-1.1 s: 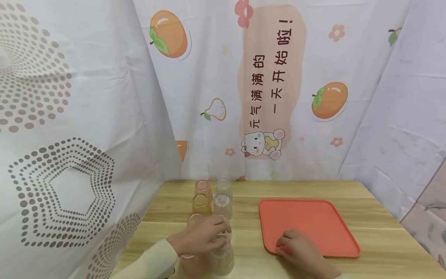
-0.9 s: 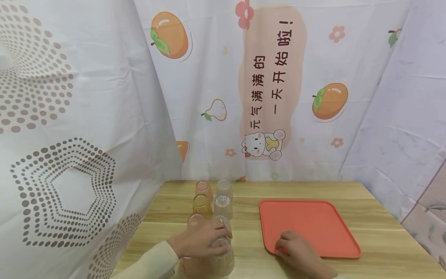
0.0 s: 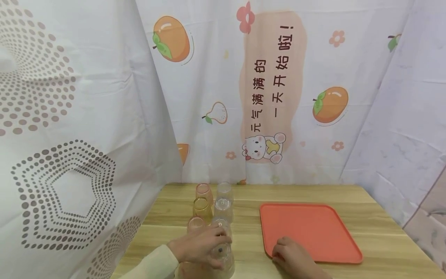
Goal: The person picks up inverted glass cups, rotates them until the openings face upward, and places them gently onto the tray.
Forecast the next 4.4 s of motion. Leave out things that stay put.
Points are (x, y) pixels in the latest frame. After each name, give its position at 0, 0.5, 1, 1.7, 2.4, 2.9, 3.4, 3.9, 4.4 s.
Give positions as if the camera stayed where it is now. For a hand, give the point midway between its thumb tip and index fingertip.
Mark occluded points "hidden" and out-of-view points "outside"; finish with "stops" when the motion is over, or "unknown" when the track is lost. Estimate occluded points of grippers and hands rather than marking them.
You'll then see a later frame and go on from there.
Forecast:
clear glass cup: (222, 261) (221, 259) (221, 260) (227, 256) (236, 243) (239, 236) (244, 235) (247, 235) (249, 233)
left hand: (227, 259) (226, 259) (226, 259) (231, 254) (235, 243) (237, 237) (240, 235) stops
right hand: (273, 264) (274, 264) (273, 264) (274, 265) (274, 265) (271, 264) (267, 256) (265, 247) (266, 242)

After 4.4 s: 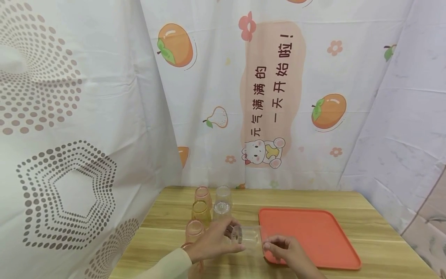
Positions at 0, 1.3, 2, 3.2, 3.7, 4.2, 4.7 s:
clear glass cup: (248, 236) (274, 230) (285, 226) (299, 222) (304, 219) (311, 216) (320, 213)
left hand: (241, 240) (252, 252) (260, 260) (267, 266) stops
right hand: (264, 245) (285, 235) (296, 230) (310, 227) (314, 225) (318, 219) (325, 218)

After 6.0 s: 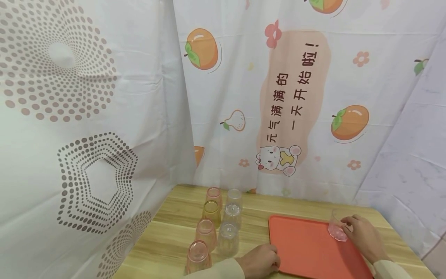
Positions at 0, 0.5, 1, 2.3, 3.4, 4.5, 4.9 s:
left hand: (279, 275) (279, 275) (276, 273) (265, 267) (239, 245) (213, 258) (205, 260)
right hand: (344, 229) (336, 233) (316, 249) outside stops

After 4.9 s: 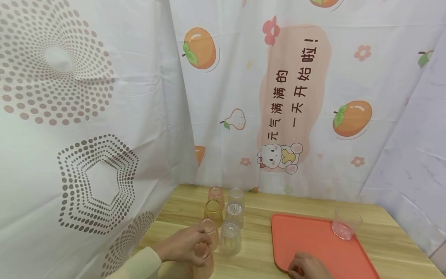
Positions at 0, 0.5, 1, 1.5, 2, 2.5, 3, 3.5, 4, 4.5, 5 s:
pink glass cup: (202, 260) (202, 260) (209, 256) (218, 255) (223, 254) (230, 253) (239, 251) (248, 252) (256, 249) (261, 250) (265, 253)
left hand: (207, 259) (205, 261) (209, 258) (219, 255) (224, 254) (231, 253) (239, 252) (246, 252) (253, 249) (257, 251) (261, 255)
right hand: outside outside outside outside (289, 278) outside outside outside (288, 274) (284, 261) (283, 261)

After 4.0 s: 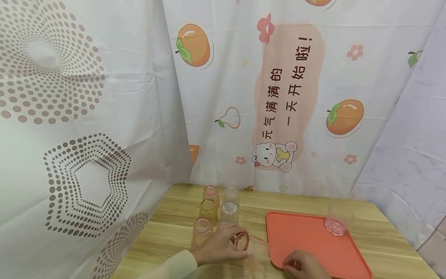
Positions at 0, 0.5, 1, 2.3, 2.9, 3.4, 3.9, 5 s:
pink glass cup: (252, 249) (257, 250) (261, 252) (289, 240) (302, 230) (312, 227) (320, 224) (339, 230)
left hand: (249, 248) (253, 250) (257, 254) (259, 261) (262, 261) (263, 258) (265, 256) (268, 256)
right hand: (283, 272) (280, 260) (279, 259) (299, 244) (311, 236) (322, 236) (329, 232) (346, 240)

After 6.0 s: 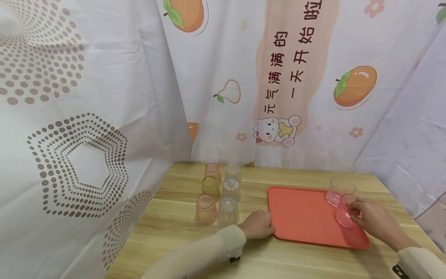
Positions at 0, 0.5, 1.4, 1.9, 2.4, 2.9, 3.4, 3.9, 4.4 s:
left hand: (269, 233) (269, 233) (269, 233) (270, 233) (270, 233) (269, 233) (270, 234) (267, 225) (257, 212)
right hand: (354, 218) (349, 215) (325, 222) (309, 234) (294, 242) (286, 245) (284, 245) (280, 243) (279, 242)

